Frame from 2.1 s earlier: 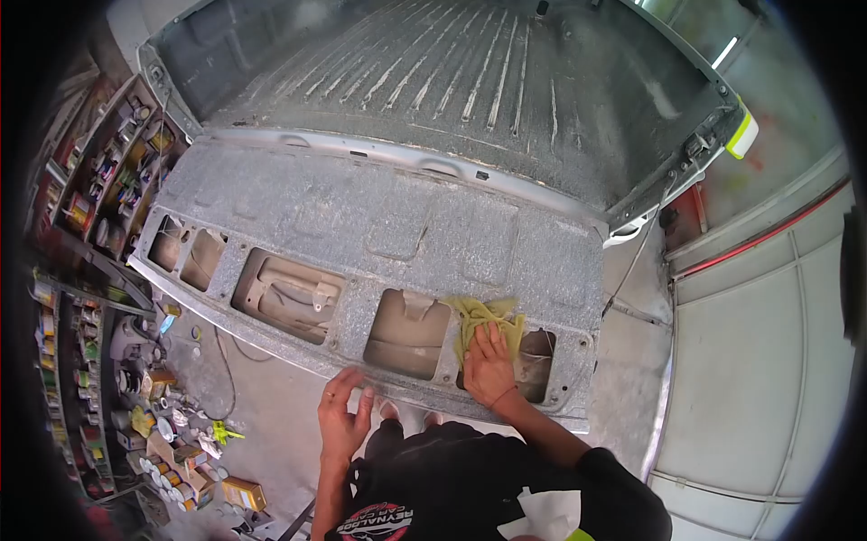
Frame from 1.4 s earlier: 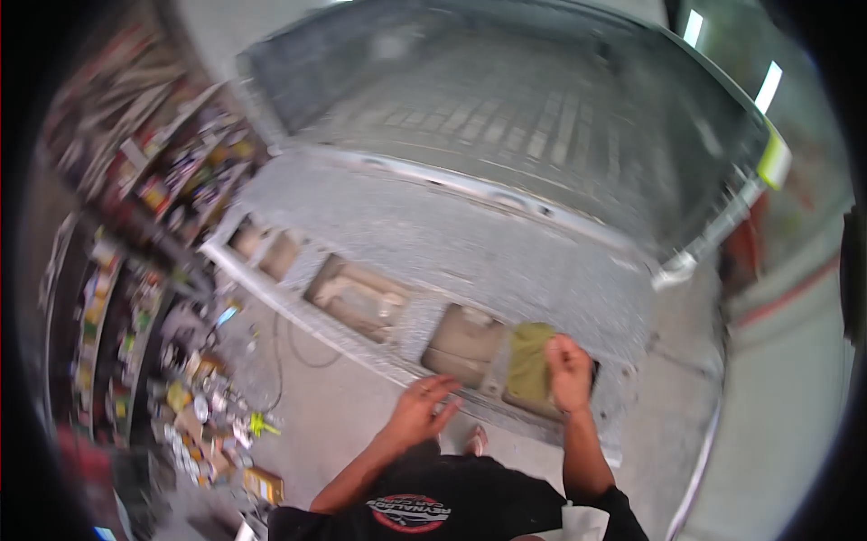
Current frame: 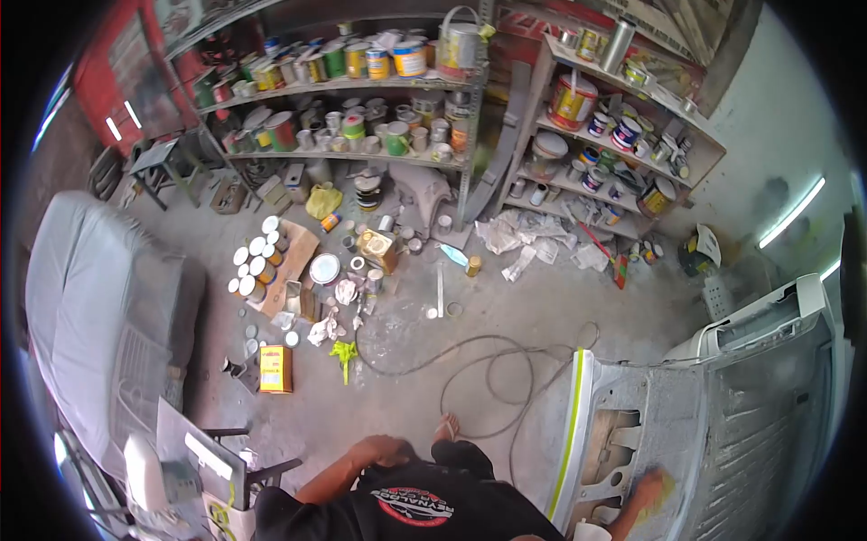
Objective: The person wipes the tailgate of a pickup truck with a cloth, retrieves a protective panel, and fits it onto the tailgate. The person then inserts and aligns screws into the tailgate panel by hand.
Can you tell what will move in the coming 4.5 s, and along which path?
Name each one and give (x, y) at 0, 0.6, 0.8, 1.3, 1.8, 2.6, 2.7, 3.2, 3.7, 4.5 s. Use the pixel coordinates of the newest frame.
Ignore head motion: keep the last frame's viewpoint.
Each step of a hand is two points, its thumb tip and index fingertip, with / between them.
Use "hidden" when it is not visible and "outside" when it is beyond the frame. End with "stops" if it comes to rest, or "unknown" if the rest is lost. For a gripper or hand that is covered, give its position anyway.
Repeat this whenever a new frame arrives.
left hand: (407, 462)/(402, 447) (382, 266)/(383, 258) (390, 179)/(392, 172) (378, 59)/(376, 58) outside outside outside outside outside outside
right hand: (656, 469)/(650, 480) (667, 331)/(693, 341) (610, 161)/(619, 163) outside outside outside outside outside outside outside

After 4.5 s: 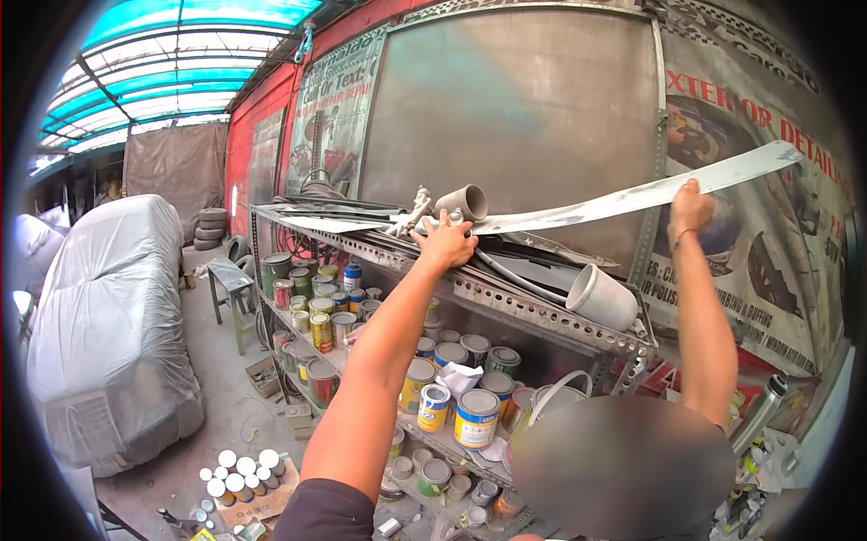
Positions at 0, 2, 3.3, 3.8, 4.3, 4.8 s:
long gray textured panel: (542, 219) (720, 253) hidden hidden hidden hidden
left hand: (478, 242)/(469, 223) (590, 216)/(599, 208) unknown

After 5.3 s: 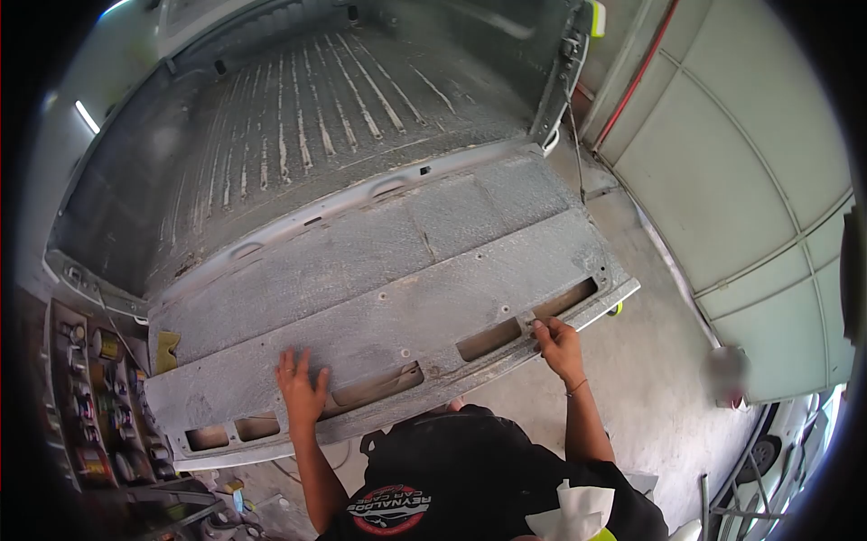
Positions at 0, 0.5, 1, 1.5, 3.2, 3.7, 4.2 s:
long gray textured panel: (393, 318) (355, 337) (351, 336) (365, 335) (222, 104) (135, 183) (80, 267)
left hand: (323, 374)/(306, 353) (281, 384)/(262, 366) (298, 364)/(277, 341) (307, 345)/(286, 323) (187, 32)/(165, 71) unknown
right hand: (535, 326)/(533, 328) (532, 306)/(535, 307) stops

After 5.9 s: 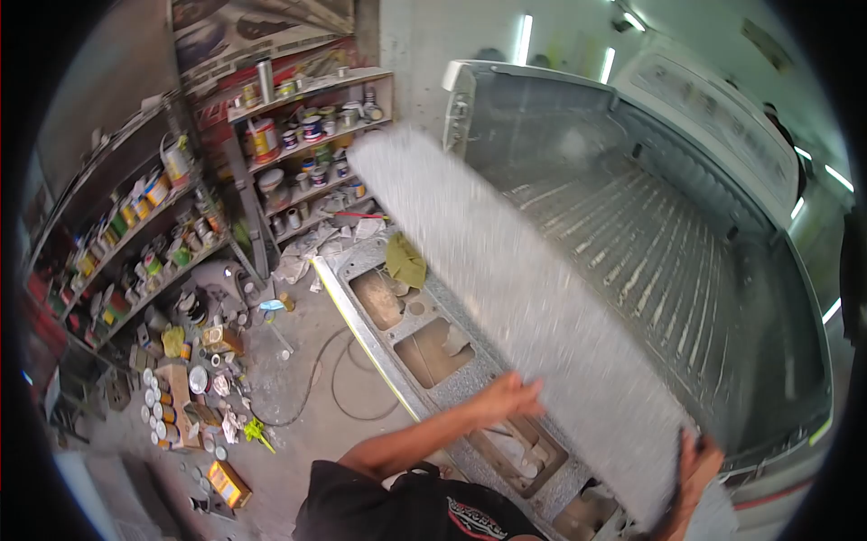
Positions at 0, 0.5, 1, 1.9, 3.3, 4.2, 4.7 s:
yellow-green cloth: (404, 261) (404, 261) (404, 261) (404, 261) (616, 385) outside (546, 470)
long gray textured panel: (549, 318) (650, 341) (802, 372) (565, 483) (451, 461) stops

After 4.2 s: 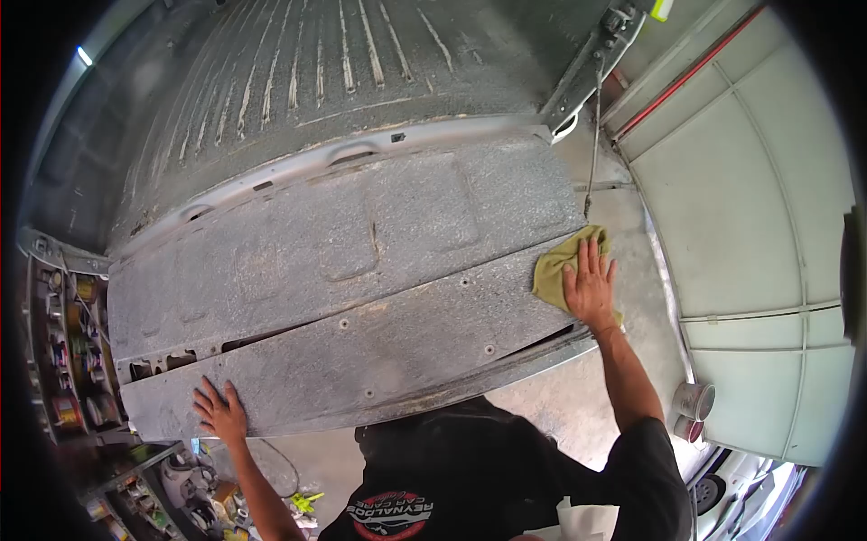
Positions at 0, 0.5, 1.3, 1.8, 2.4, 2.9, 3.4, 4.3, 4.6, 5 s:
yellow-green cloth: (564, 268) (311, 371) (194, 393) (139, 394) (160, 405) (153, 428) (122, 460) (175, 278) stops
long gray textured panel: (379, 348) (379, 348) (379, 348) (379, 348) (379, 348) (246, 390) (221, 400) (244, 388) stops
right hand: (568, 272)/(587, 243) (297, 414)/(273, 370) (363, 345)/(356, 313) (355, 338)/(359, 307) (345, 333)/(349, 306) (202, 360)/(216, 352) (208, 353)/(221, 349) (204, 355)/(215, 350) (210, 352)/(218, 351) (215, 353)/(214, 350)

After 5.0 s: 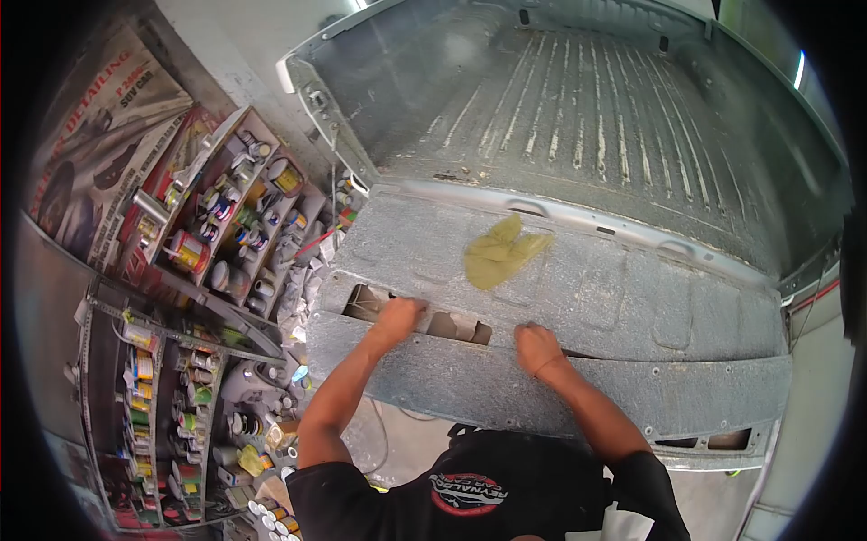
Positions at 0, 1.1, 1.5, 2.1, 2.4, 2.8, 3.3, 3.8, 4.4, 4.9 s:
long gray textured panel: (522, 387) (522, 387) (522, 387) (522, 387) (522, 387) (522, 387) (522, 387) (522, 387) (607, 396) (586, 416)
left hand: (424, 316)/(425, 311) (424, 316)/(423, 309) (429, 311)/(422, 311) (431, 307)/(422, 306) (422, 313)/(423, 306) (437, 299)/(438, 293) (569, 310)/(571, 297) (360, 307)/(355, 300) (336, 271)/(329, 270) (330, 273)/(324, 272)
right hand: (524, 344)/(521, 341) (519, 347)/(525, 342) (516, 343)/(525, 342) (521, 351)/(518, 345) (519, 345)/(519, 343) (520, 344)/(515, 337) (593, 315)/(593, 305) (713, 382)/(721, 377) (729, 425)/(727, 427) (725, 470)/(728, 481)

